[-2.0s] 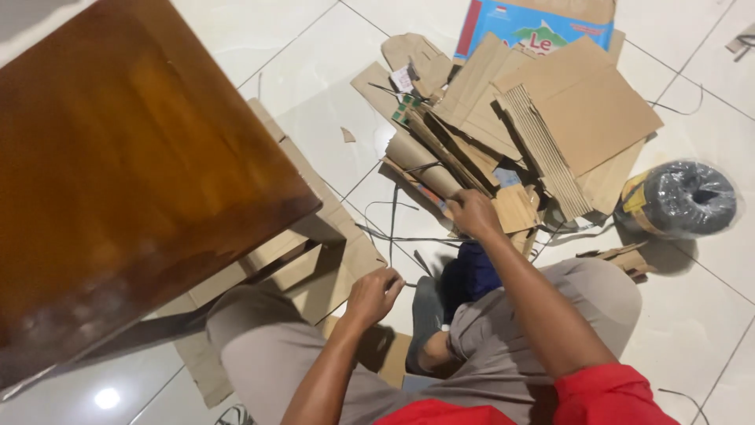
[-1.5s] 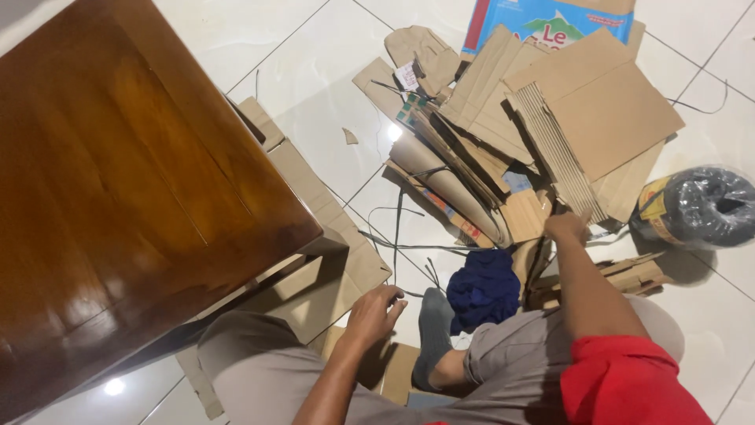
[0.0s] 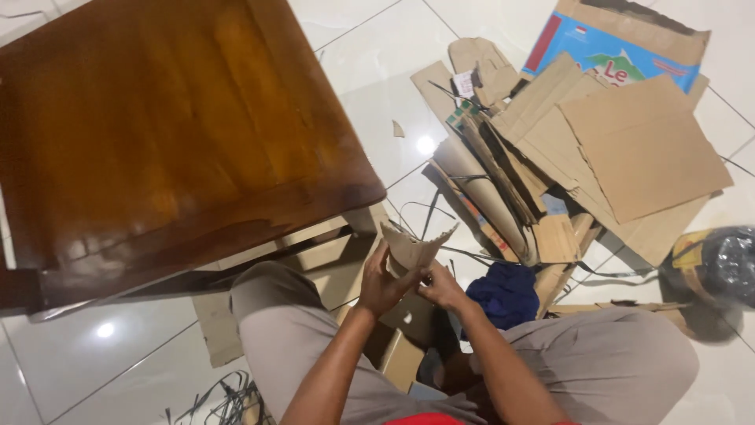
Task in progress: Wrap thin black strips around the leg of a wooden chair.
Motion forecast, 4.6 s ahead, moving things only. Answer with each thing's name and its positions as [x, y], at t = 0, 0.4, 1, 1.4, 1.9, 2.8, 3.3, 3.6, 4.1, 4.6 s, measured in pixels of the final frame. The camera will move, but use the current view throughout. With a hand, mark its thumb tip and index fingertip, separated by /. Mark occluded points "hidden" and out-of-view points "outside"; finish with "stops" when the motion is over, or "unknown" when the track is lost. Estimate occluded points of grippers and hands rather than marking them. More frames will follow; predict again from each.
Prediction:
brown corrugated cardboard piece: [409, 257] [404, 231] [363, 223] [367, 215] [380, 227] hidden hidden hidden hidden hidden
left hand: [427, 270]/[412, 243] [379, 251]/[383, 245] [363, 232]/[338, 220] [389, 219]/[362, 195] [392, 217]/[378, 210] [359, 262]/[350, 253] [357, 287]/[349, 278] [357, 291]/[350, 282] [396, 219]/[384, 217] [381, 226]/[378, 228]
right hand: [412, 289]/[417, 287] [387, 256]/[401, 228] [370, 237]/[376, 191] [383, 221]/[381, 191] [373, 232]/[381, 222] [375, 236]/[375, 227] [374, 233]/[372, 221] [376, 232]/[372, 219] [375, 239]/[366, 223] [368, 236]/[354, 219]

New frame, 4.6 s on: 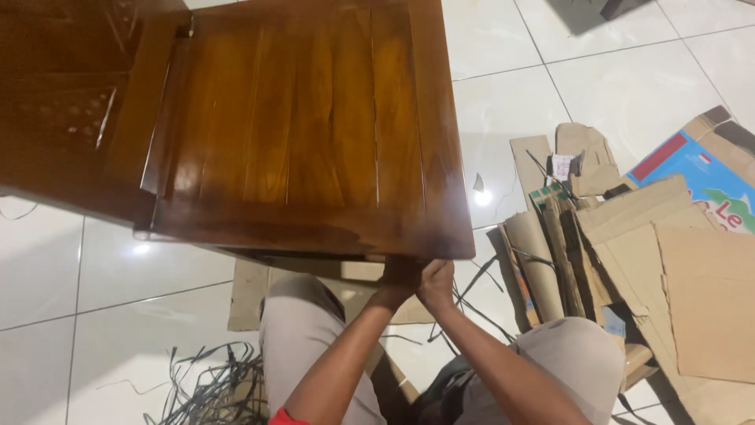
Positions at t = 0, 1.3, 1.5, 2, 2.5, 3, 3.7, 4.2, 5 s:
thin black plastic strip: hidden hidden [456, 278] [454, 273] [455, 269] [452, 276] [455, 273] [451, 281] [438, 266]
left hand: [430, 264]/[425, 263] [444, 258]/[411, 228] [446, 258]/[413, 230] [444, 261]/[407, 231] [429, 262]/[388, 231] [428, 273]/[395, 244] [430, 287]/[409, 262] [446, 277]/[449, 279] [409, 245]/[410, 247]
right hand: [418, 270]/[411, 249] [454, 271]/[457, 248] [459, 291]/[458, 278] [450, 305]/[446, 277] [450, 292]/[454, 273] [446, 295]/[441, 295] [453, 294]/[446, 291] [448, 291]/[453, 283] [485, 288]/[489, 283]

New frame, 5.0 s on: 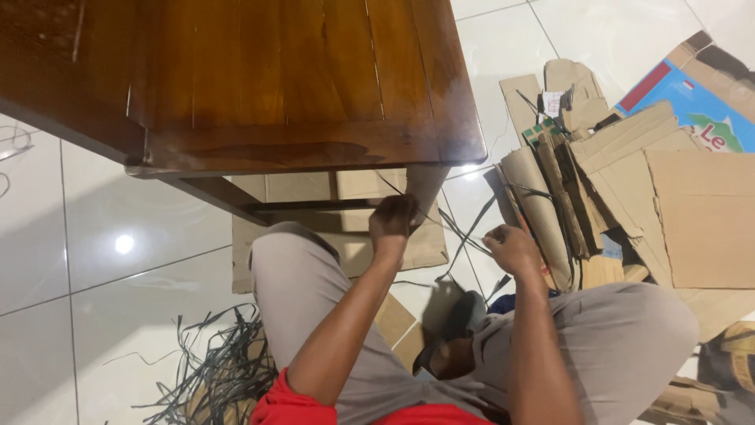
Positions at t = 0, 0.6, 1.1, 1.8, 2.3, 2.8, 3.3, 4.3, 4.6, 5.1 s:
thin black plastic strip: [439, 223] [458, 212] [457, 178] [439, 183] [412, 180] [415, 182] [411, 180] [447, 178] [455, 176] [439, 184]
left hand: [410, 199]/[411, 202] [431, 203]/[414, 199] [451, 179]/[427, 167] [434, 182]/[415, 176] [401, 182]/[404, 182] [401, 185]/[401, 191] [396, 182]/[401, 179] [423, 188]/[422, 190] [426, 189]/[423, 192] [430, 196]/[428, 196]
right hand: [485, 244]/[489, 240] [485, 210]/[483, 216] [477, 174]/[482, 166] [431, 196]/[443, 164] [415, 187]/[433, 175] [415, 190]/[428, 168] [417, 189]/[436, 168] [463, 184]/[460, 185] [480, 168]/[476, 166] [449, 176]/[444, 180]

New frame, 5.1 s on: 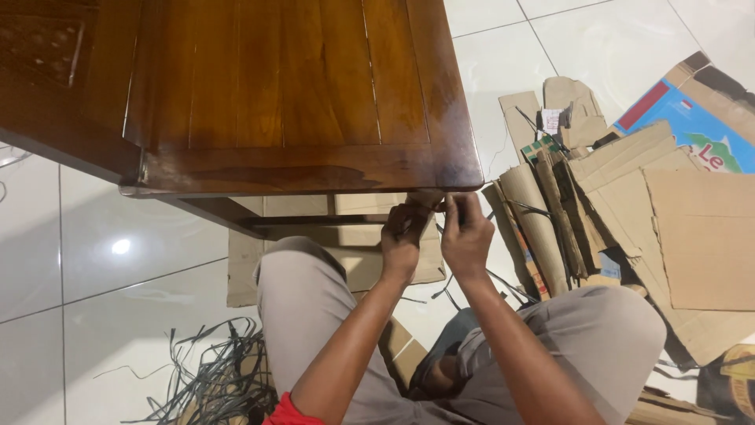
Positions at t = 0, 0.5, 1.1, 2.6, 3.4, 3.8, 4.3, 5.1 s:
thin black plastic strip: [439, 203] [435, 213] [443, 227] [440, 219] [435, 218] stops
left hand: [429, 214]/[427, 214] [431, 218]/[434, 218] [446, 226]/[441, 234] [439, 223]/[435, 227] [435, 226]/[434, 233] [438, 225]/[436, 232] [422, 212]/[427, 209] [435, 222]/[445, 210]
right hand: [449, 196]/[444, 200] [439, 232]/[434, 237] [464, 251]/[460, 240] [453, 230]/[449, 228] [449, 228]/[441, 222] [444, 225]/[437, 221] [441, 217]/[443, 219] [441, 220]/[443, 221]

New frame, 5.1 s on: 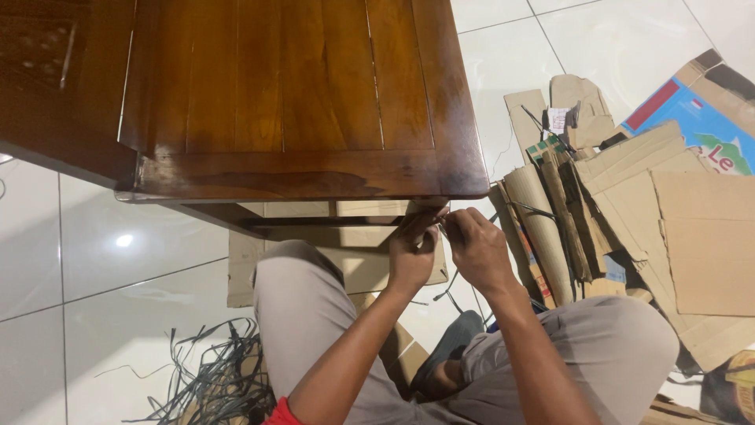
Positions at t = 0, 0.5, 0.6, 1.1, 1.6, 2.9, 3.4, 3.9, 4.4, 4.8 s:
left hand: [439, 225]/[449, 213] [429, 222]/[430, 225] [426, 218]/[427, 225] [437, 228]/[437, 232] [443, 224]/[450, 234] [435, 233]/[443, 235] [434, 215]/[438, 216] [437, 213]/[442, 209] stops
right hand: [444, 223]/[446, 224] [459, 220]/[457, 218] [460, 218]/[461, 218] [458, 211]/[462, 217] [456, 222]/[449, 212] [448, 224]/[439, 208] [442, 211]/[441, 209] [445, 214]/[445, 211] stops

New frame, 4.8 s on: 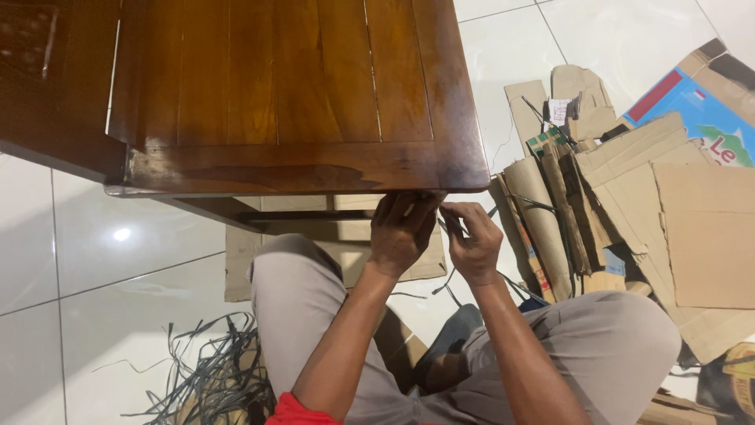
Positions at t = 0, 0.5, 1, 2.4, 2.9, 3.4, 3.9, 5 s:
right hand: [445, 210]/[442, 208] [445, 206]/[457, 207] [443, 207]/[443, 204] [442, 210]/[439, 205] [442, 210]/[438, 204] [447, 211]/[443, 205] [462, 200]/[458, 199] [463, 198]/[464, 205]

